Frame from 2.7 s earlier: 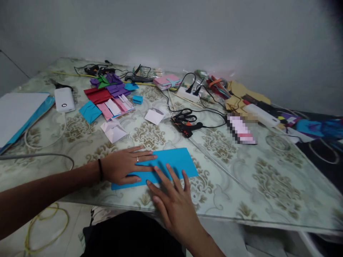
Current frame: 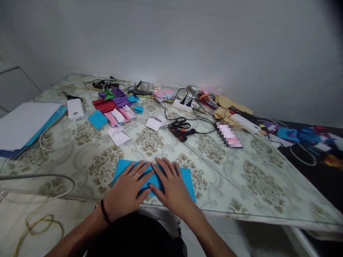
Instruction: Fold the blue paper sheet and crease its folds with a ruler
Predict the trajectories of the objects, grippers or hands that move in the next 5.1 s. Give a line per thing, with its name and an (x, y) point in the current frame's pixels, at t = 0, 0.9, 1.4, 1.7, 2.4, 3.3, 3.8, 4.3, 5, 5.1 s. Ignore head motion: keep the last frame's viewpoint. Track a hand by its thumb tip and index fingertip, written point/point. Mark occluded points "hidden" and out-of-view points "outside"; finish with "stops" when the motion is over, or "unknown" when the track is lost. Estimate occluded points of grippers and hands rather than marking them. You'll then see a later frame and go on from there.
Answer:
left hand: (148, 188)/(155, 171) (147, 188)/(155, 172) (156, 188)/(165, 174) (160, 190)/(165, 174) (161, 192)/(165, 175) (162, 192)/(165, 174) (161, 192)/(164, 177) (162, 191)/(164, 174) (159, 190)/(165, 175) (158, 190)/(165, 175)
right hand: (151, 183)/(151, 164) (191, 185)/(188, 168) (192, 179)/(181, 171) (195, 178)/(176, 169) (174, 171)/(156, 166) (142, 164)/(132, 160) (132, 161)/(123, 158) (149, 167)/(139, 162) (200, 180)/(181, 174) (204, 179)/(187, 175)

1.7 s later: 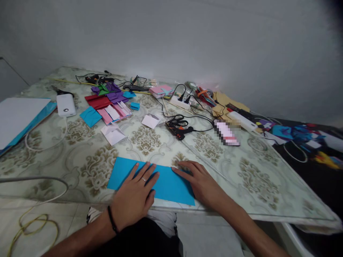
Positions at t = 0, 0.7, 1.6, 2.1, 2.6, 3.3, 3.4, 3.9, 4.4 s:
left hand: (156, 191)/(162, 174) (157, 192)/(161, 174) (158, 193)/(161, 174) (157, 193)/(161, 177) (158, 192)/(161, 174) (155, 191)/(161, 175) (154, 191)/(161, 175) (149, 180)/(150, 161) (145, 163)/(142, 163)
right hand: (192, 178)/(172, 168) (171, 171)/(152, 165) (138, 163)/(127, 159) (127, 160)/(118, 158) (145, 167)/(135, 162) (197, 179)/(178, 173) (201, 178)/(184, 174) (162, 181)/(158, 164) (157, 163)/(158, 163)

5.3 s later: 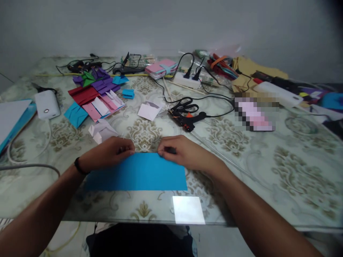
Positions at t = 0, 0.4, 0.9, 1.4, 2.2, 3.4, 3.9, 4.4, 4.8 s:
long blue paper sheet: (138, 171) (135, 168) (134, 172) (145, 180) (141, 177) (140, 170) (140, 174) (141, 173) (144, 181)
left hand: (134, 152)/(131, 157) (131, 148)/(125, 153) (132, 153)/(128, 157) (141, 160)/(140, 163) (138, 156)/(136, 161) (133, 151)/(134, 157) (135, 154)/(135, 158) (136, 156)/(139, 156) (142, 164)/(140, 165)
right hand: (160, 152)/(161, 158) (173, 144)/(175, 148) (162, 152)/(162, 156) (150, 160)/(149, 163) (159, 159)/(156, 162) (164, 153)/(163, 156) (160, 143)/(160, 149) (151, 153)/(149, 157) (148, 162)/(147, 165)

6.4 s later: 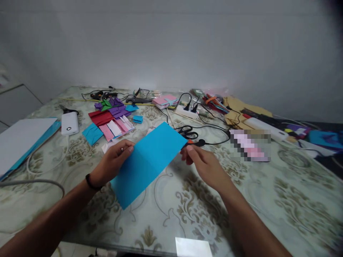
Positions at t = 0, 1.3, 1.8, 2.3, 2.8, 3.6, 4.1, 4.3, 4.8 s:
long blue paper sheet: (147, 161) (163, 166) (165, 164) (180, 148) (194, 140) (181, 150) (171, 160) (166, 165) (162, 177)
left hand: (134, 147)/(134, 153) (146, 165)/(143, 171) (147, 167)/(143, 174) (150, 174)/(144, 182) (152, 176)/(144, 184) (150, 176)/(140, 181) (149, 170)/(141, 179) (150, 170)/(139, 179) (147, 164)/(136, 175)
right hand: (186, 146)/(182, 157) (165, 165)/(168, 176) (167, 161)/(179, 176) (180, 150)/(189, 167) (195, 141)/(202, 160) (185, 148)/(188, 162) (173, 157)/(181, 172) (169, 162)/(174, 177) (162, 173)/(164, 186)

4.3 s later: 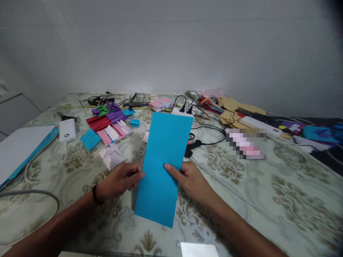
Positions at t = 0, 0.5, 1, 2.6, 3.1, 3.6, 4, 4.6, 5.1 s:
long blue paper sheet: (162, 168) (158, 180) (158, 198) (156, 186) (159, 180) (151, 164) (152, 160) (152, 163) (154, 166)
left hand: (147, 173)/(136, 182) (144, 168)/(133, 179) (130, 149)/(124, 161) (136, 156)/(130, 174) (146, 172)/(136, 193) (136, 160)/(129, 179) (138, 162)/(130, 182) (139, 164)/(130, 183) (143, 171)/(132, 190)
right hand: (164, 164)/(171, 179) (158, 175)/(161, 188) (158, 195)/(174, 201) (157, 178)/(162, 192) (162, 167)/(167, 183) (163, 167)/(171, 183) (164, 164)/(175, 180) (162, 166)/(170, 180) (164, 165)/(172, 180)

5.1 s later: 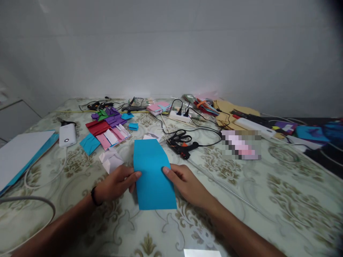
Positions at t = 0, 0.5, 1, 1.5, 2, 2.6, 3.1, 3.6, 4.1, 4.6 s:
long blue paper sheet: (153, 168) (151, 165) (147, 158) (147, 150) (149, 150) (150, 158) (149, 160) (149, 163) (146, 151) (148, 152)
left hand: (142, 173)/(132, 192) (142, 176)/(132, 192) (136, 168)/(128, 187) (138, 171)/(131, 190) (142, 174)/(135, 195) (139, 173)/(131, 190) (139, 174)/(129, 189) (140, 175)/(131, 187) (142, 176)/(135, 185) (139, 167)/(137, 188)
right hand: (162, 167)/(171, 182) (159, 170)/(170, 183) (156, 177)/(167, 195) (157, 176)/(158, 194) (163, 169)/(164, 183) (162, 171)/(173, 184) (161, 173)/(173, 186) (161, 174)/(174, 188) (162, 168)/(170, 182) (162, 165)/(169, 182)

